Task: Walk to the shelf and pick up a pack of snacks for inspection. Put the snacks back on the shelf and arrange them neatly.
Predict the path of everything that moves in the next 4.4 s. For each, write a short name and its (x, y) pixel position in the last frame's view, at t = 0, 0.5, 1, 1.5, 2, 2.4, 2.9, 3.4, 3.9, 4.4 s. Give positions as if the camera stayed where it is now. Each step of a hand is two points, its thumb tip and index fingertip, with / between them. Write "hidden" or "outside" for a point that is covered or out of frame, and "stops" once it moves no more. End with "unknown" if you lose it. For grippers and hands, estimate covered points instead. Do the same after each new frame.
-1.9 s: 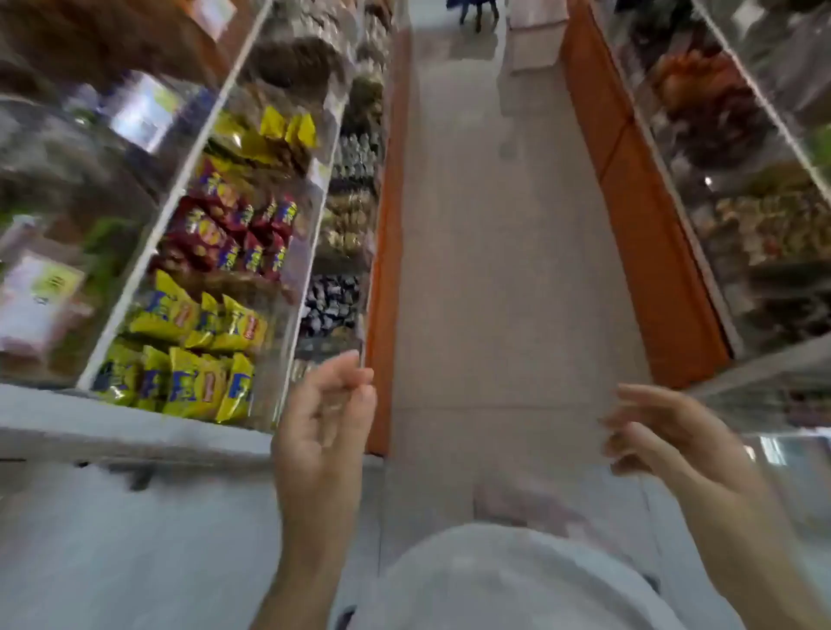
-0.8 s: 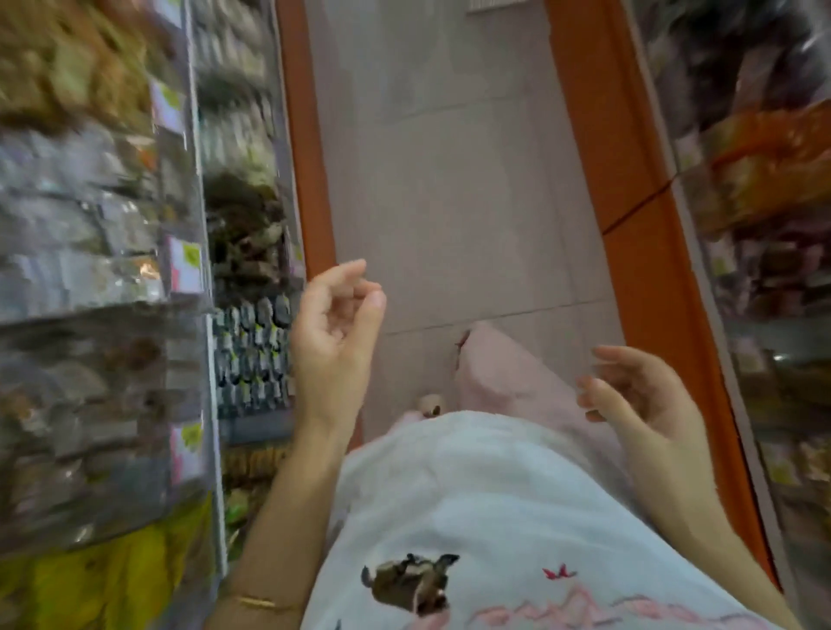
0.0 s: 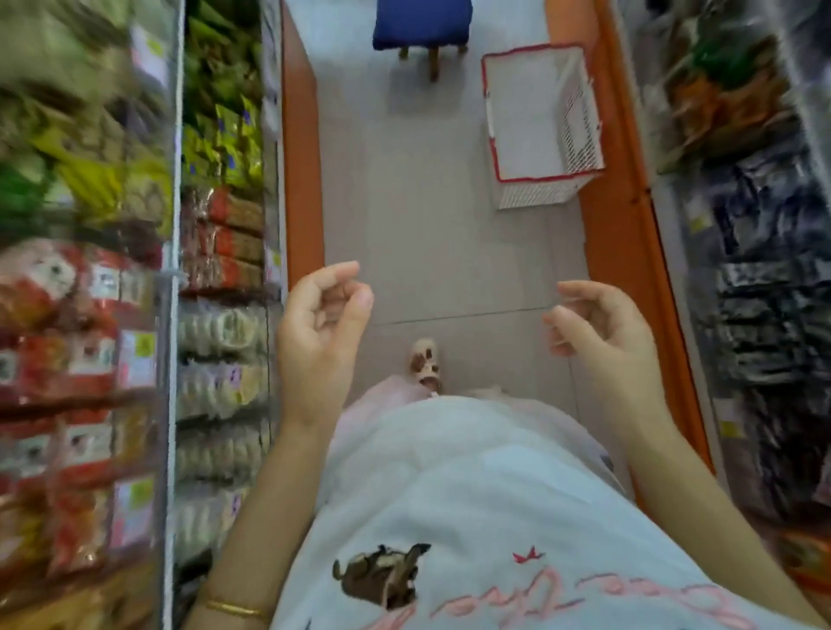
left hand: (360, 293)/(356, 266) outside outside outside outside outside outside outside outside outside
right hand: (554, 310)/(555, 287) outside outside outside outside outside outside outside outside outside

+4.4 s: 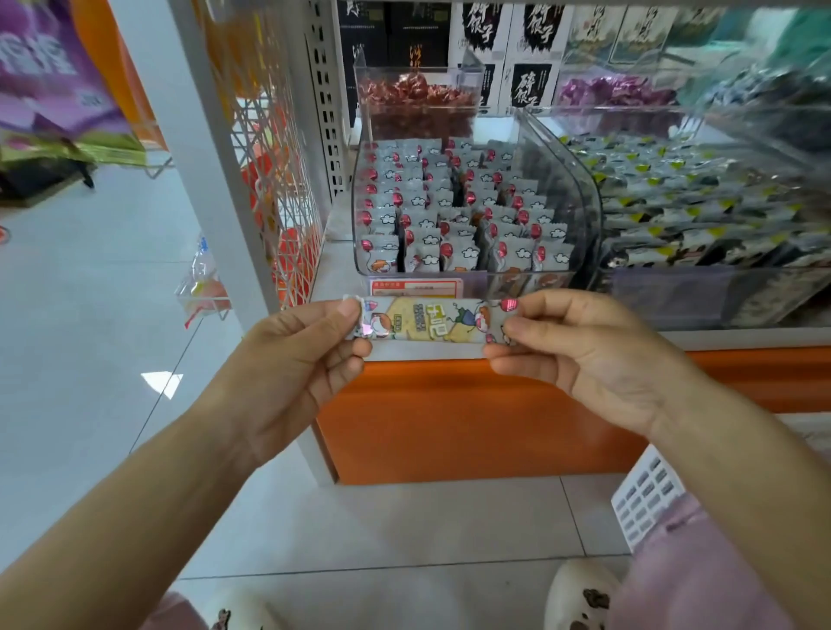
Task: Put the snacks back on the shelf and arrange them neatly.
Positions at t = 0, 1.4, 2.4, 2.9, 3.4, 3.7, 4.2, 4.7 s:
small white and yellow cartoon snack pack: (432, 320) (450, 354) (407, 221) (386, 222) (378, 257) (378, 257) hidden hidden
small white and yellow cartoon snack pack: hidden hidden hidden hidden (375, 232) (377, 234) (449, 179) (461, 226)
left hand: (357, 306)/(370, 320) (418, 311)/(413, 346) (377, 284)/(358, 204) (381, 275)/(353, 196) (368, 249)/(359, 202) (378, 271)/(381, 240) (388, 216)/(381, 184) (394, 220)/(396, 219)
right hand: (508, 333)/(498, 320) (477, 314)/(477, 334) (412, 198)/(432, 169) (360, 240)/(378, 187) (408, 187)/(382, 187) (366, 229)/(371, 223) (528, 149)/(517, 157) (530, 260)/(516, 232)

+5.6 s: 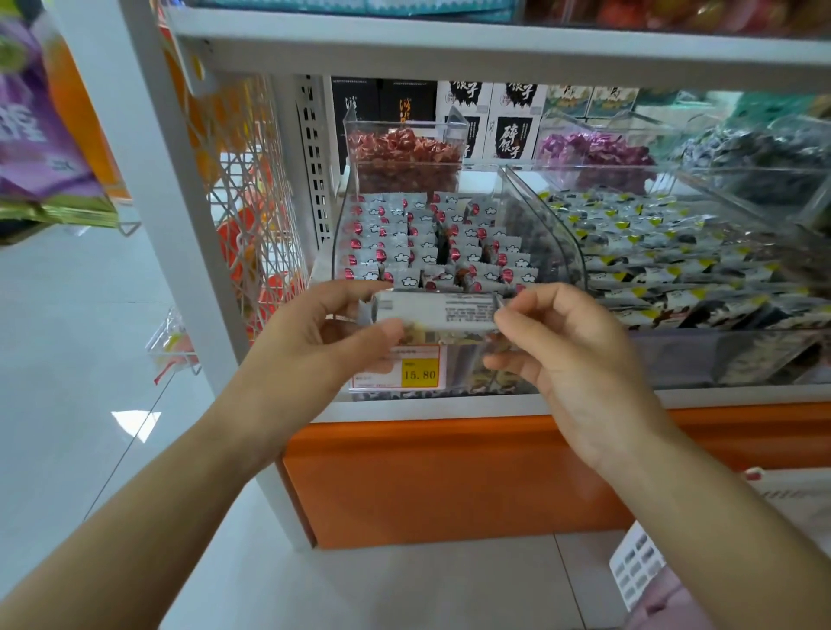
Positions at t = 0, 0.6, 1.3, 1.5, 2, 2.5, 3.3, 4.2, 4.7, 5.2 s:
small white and yellow cartoon snack pack: (438, 316) (451, 344) (440, 363) (460, 352) (469, 274) (378, 268) hidden hidden hidden hidden
small white and yellow cartoon snack pack: hidden hidden hidden hidden hidden hidden (376, 234) (477, 294) (484, 300) (464, 307)
left hand: (401, 321)/(406, 292) (427, 342)/(422, 316) (403, 322)/(409, 348) (433, 369)/(432, 332) (380, 310)/(361, 259) (352, 321)/(357, 301) (318, 275)/(330, 242) (396, 287)/(417, 290) (411, 311)/(427, 289) (388, 292)/(397, 315)
right hand: (492, 316)/(499, 312) (485, 309)/(475, 311) (474, 327)/(468, 346) (493, 313)/(489, 342) (494, 275)/(496, 256) (359, 267)/(380, 234) (396, 178)/(400, 181) (542, 313)/(536, 287) (550, 303)/(558, 285) (522, 321)/(539, 309)

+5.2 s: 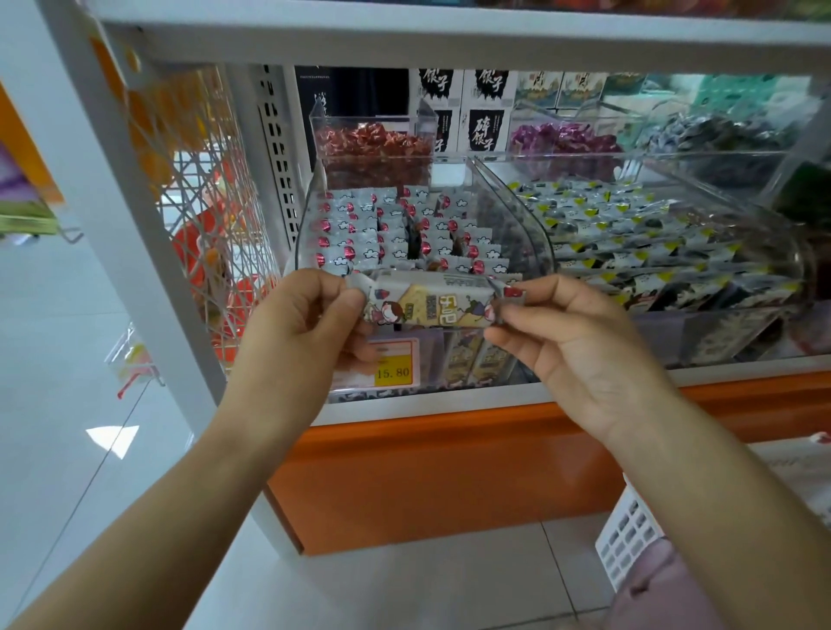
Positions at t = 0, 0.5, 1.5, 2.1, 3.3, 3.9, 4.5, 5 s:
small white and yellow cartoon snack pack: (432, 301) (441, 326) (437, 355) (429, 339) hidden hidden hidden hidden
small white and yellow cartoon snack pack: hidden hidden hidden hidden hidden (336, 225) (452, 294) (437, 290)
left hand: (353, 289)/(364, 312) (408, 328)/(402, 274) (406, 320)/(405, 343) (379, 296)/(403, 296) (323, 305)/(295, 235) (311, 290)/(288, 222) (384, 295)/(393, 283) (351, 284)/(371, 307)
right hand: (493, 312)/(508, 300) (472, 303)/(457, 291) (452, 306)/(444, 323) (462, 329)/(435, 314) (343, 226)/(322, 228) (333, 176)/(334, 190) (517, 262)/(511, 267) (512, 293)/(506, 281)

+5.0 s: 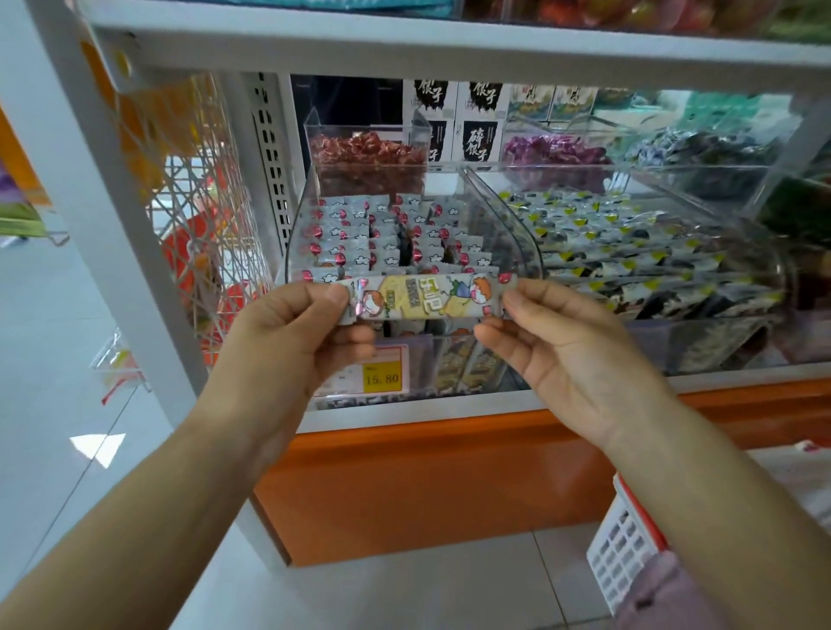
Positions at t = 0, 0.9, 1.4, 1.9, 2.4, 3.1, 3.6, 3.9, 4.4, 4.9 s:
small white and yellow cartoon snack pack: (426, 296) (434, 331) (410, 357) (423, 345) (405, 297) (351, 234) hidden hidden hidden hidden
small white and yellow cartoon snack pack: hidden hidden hidden hidden hidden hidden hidden (327, 249) (393, 212) (443, 268)
left hand: (340, 290)/(360, 312) (397, 341)/(403, 295) (378, 319)/(380, 346) (378, 319)/(400, 303) (332, 257)/(340, 248) (350, 287)/(331, 264) (321, 275)/(290, 211) (316, 271)/(288, 211) (330, 245)/(317, 204) (368, 263)/(396, 254)
right hand: (500, 299)/(495, 288) (455, 299)/(451, 302) (433, 311)/(430, 319) (464, 330)/(449, 339) (444, 303)/(435, 267) (338, 209)/(355, 192) (346, 207)/(320, 213) (313, 244)/(317, 241) (455, 179)/(447, 190) (503, 274)/(502, 257)

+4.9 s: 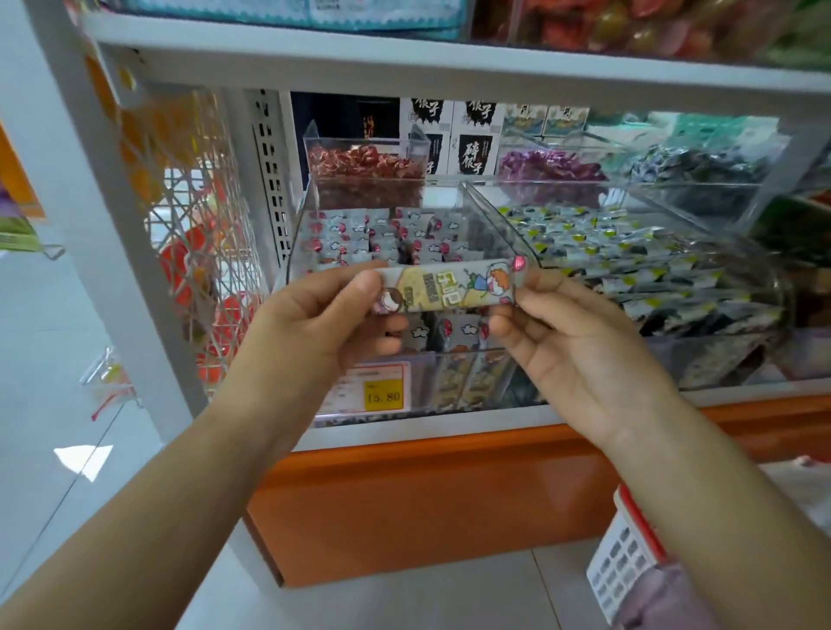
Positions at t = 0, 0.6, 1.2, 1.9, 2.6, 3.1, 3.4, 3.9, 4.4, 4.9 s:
small white and yellow cartoon snack pack: (448, 286) (446, 304) (454, 329) (436, 348) (424, 263) (340, 229) hidden hidden hidden hidden
small white and yellow cartoon snack pack: hidden hidden hidden hidden hidden hidden hidden (329, 226) (443, 286) (452, 296)
left hand: (374, 282)/(401, 272) (372, 294)/(400, 283) (410, 334)/(424, 292) (401, 309)/(400, 337) (376, 280)/(351, 214) (347, 298)/(302, 212) (345, 307)/(296, 213) (343, 301)/(291, 207) (383, 294)/(376, 259) (368, 291)/(388, 313)
right hand: (508, 292)/(507, 275) (504, 292)/(507, 290) (487, 300)/(482, 301) (469, 309)/(466, 324) (455, 259)/(461, 236) (314, 216)/(338, 208) (323, 249)/(323, 260) (323, 194)/(322, 198) (502, 248)/(500, 259) (533, 301)/(518, 294)

